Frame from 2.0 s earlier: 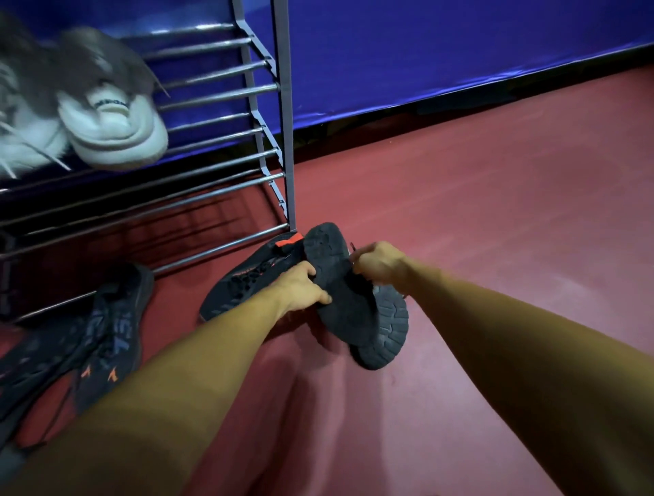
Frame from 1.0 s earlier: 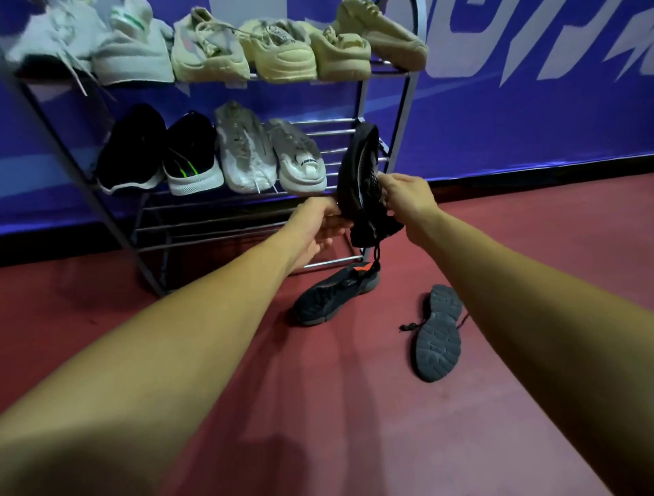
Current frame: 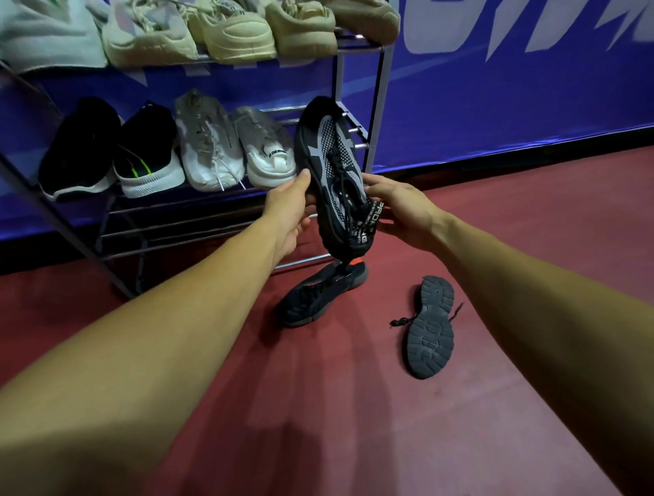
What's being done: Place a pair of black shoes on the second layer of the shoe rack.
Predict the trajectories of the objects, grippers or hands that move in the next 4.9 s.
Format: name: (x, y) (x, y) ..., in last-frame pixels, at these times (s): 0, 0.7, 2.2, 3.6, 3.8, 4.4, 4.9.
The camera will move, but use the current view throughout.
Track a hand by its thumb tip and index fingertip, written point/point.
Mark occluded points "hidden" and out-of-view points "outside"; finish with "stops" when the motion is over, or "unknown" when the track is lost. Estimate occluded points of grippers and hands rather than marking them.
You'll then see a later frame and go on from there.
black sneaker with grey mesh: (335, 179) (332, 162) (325, 142) (311, 131) stops
black sneaker with grey mesh: (430, 327) (430, 327) (430, 327) (430, 327) (430, 327) (429, 316) (391, 274)
left hand: (309, 171)/(319, 179) (341, 171)/(332, 163) (331, 184)/(309, 148) (362, 243)/(359, 246) (402, 280)/(394, 279) (417, 326)/(414, 316) (381, 279)/(369, 269)
right hand: (362, 195)/(346, 178) (358, 167)/(349, 165) (339, 182)/(353, 167) (396, 253)/(414, 248) (432, 307)/(443, 304) (441, 318)/(440, 313) (409, 278)/(405, 265)

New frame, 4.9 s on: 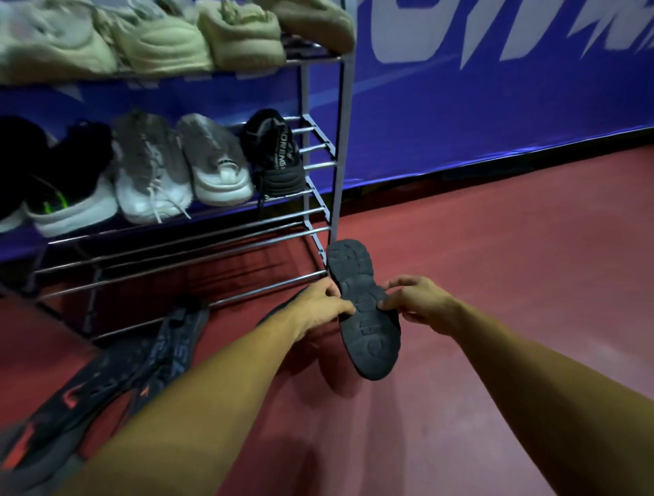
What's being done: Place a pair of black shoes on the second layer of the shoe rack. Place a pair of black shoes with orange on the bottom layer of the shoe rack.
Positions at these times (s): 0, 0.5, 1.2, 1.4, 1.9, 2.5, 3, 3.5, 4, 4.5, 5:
black sneaker with grey mesh: (364, 309) (330, 273) (365, 254) (370, 241) (357, 194) (320, 171) (325, 154) (320, 146) (319, 142) (313, 130) (313, 130)
left hand: (354, 312)/(341, 301) (318, 300)/(307, 286) (355, 234)/(363, 219) (335, 228)/(332, 223) (329, 217)/(333, 210) (294, 199)/(297, 194) (313, 154)/(297, 135) (317, 168)/(291, 149) (312, 201)/(301, 161) (158, 274)/(161, 257) (72, 306)/(82, 284)
right hand: (385, 310)/(381, 294) (366, 289)/(359, 269) (354, 219)/(337, 237) (359, 207)/(343, 225) (359, 167)/(345, 187) (350, 177)/(347, 175) (344, 207)/(339, 198) (344, 195)/(348, 173) (329, 172)/(342, 170) (298, 202)/(325, 219) (131, 299)/(171, 271)

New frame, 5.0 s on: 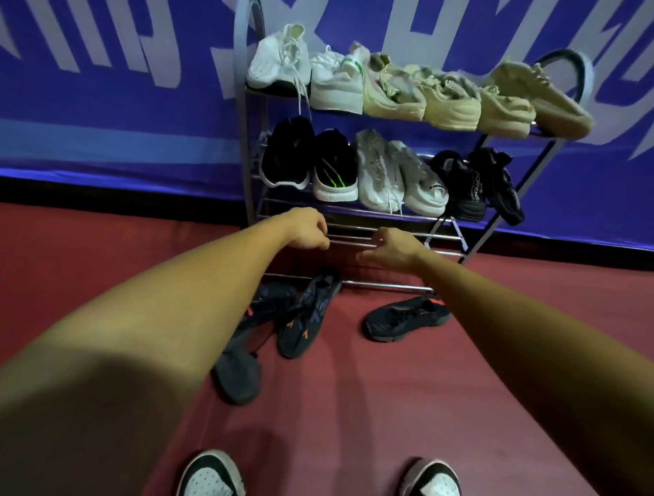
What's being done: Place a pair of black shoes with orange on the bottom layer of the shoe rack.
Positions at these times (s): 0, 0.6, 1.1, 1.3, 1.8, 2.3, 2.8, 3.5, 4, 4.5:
black sneaker with orange toe marks and grey lettering: (308, 314) (308, 314) (312, 313) (317, 315) (302, 282) (285, 234) (284, 221) stops
left hand: (328, 246)/(326, 234) (293, 302)/(294, 290) (298, 322)/(296, 308) (303, 326)/(299, 316) (289, 289)/(277, 280) (274, 238)/(267, 224) (289, 237)/(271, 214) (290, 246)/(266, 224) (276, 265)/(260, 252) (227, 337)/(216, 331)
right hand: (355, 255)/(373, 246) (318, 304)/(321, 299) (318, 325)/(325, 310) (324, 329)/(326, 306) (309, 299)/(311, 263) (296, 250)/(300, 240) (300, 242)/(297, 229) (290, 235)/(294, 231) (287, 258)/(297, 257) (249, 354)/(260, 351)

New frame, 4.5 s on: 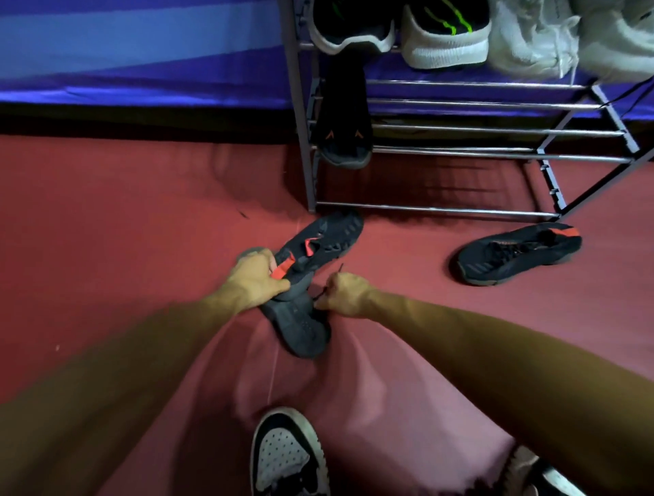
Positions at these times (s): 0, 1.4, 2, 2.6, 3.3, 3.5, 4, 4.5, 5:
black sneaker with orange toe marks and grey lettering: (292, 312) (450, 300) (457, 234) (462, 258) (445, 255) (438, 247) (434, 215) (444, 150) (424, 132)
left hand: (286, 284)/(272, 277) (469, 280)/(434, 279) (446, 206)/(446, 210) (426, 225)/(413, 220) (451, 222)/(433, 237) (430, 234)/(428, 237) (387, 224)/(397, 226) (414, 192)/(414, 170) (407, 163)/(381, 142)
right hand: (314, 304)/(326, 298) (443, 252)/(465, 254) (491, 173)/(497, 203) (470, 228)/(464, 228) (438, 221)/(422, 216) (427, 223)/(420, 200) (437, 209)/(440, 233) (456, 181)/(449, 173) (435, 183)/(433, 146)

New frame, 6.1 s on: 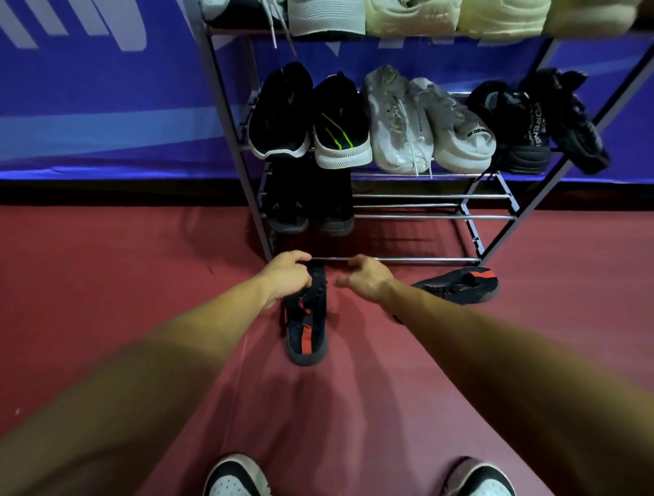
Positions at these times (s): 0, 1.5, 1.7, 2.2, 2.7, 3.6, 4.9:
black sneaker with orange heel tab: (306, 314) (371, 312) (398, 305) (423, 240) (391, 217) (397, 212) (397, 212)
black sneaker with orange heel tab: (455, 287) (455, 287) (455, 287) (455, 287) (455, 287) (455, 287) (468, 296)
left hand: (307, 283)/(312, 259) (349, 312)/(348, 287) (369, 310)/(361, 277) (379, 258)/(388, 225) (366, 233)/(363, 203) (386, 239)/(390, 228) (415, 318)/(416, 307)
right hand: (331, 281)/(350, 262) (379, 328)/(389, 321) (402, 318)/(413, 309) (422, 262)/(435, 244) (405, 233)/(396, 213) (400, 236)/(400, 230) (451, 328)/(453, 324)

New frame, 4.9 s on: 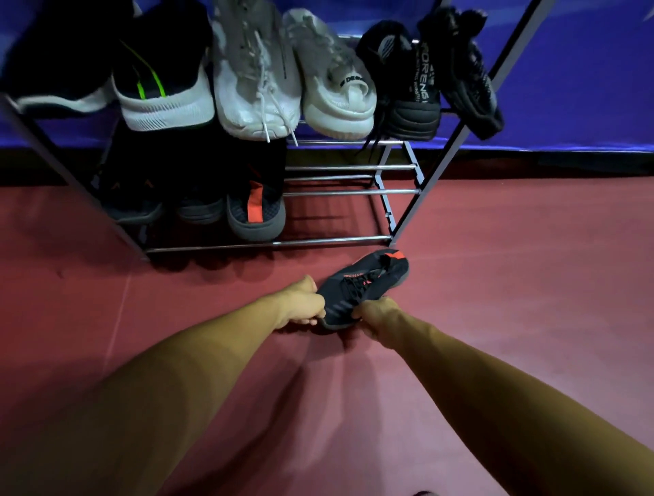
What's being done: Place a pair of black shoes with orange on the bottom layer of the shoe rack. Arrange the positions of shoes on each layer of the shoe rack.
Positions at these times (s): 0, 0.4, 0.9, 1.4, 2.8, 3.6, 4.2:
black sneaker with orange heel tab: (361, 288) (361, 299) (328, 239) (305, 186) (305, 191) stops
left hand: (314, 313)/(316, 300) (331, 350)/(325, 325) (329, 312)/(297, 239) (330, 225)/(288, 193) (265, 192)/(261, 204) unknown
right hand: (354, 319)/(356, 315) (386, 322)/(380, 318) (365, 273)/(355, 252) (347, 208)/(338, 189) (280, 194)/(293, 200) unknown

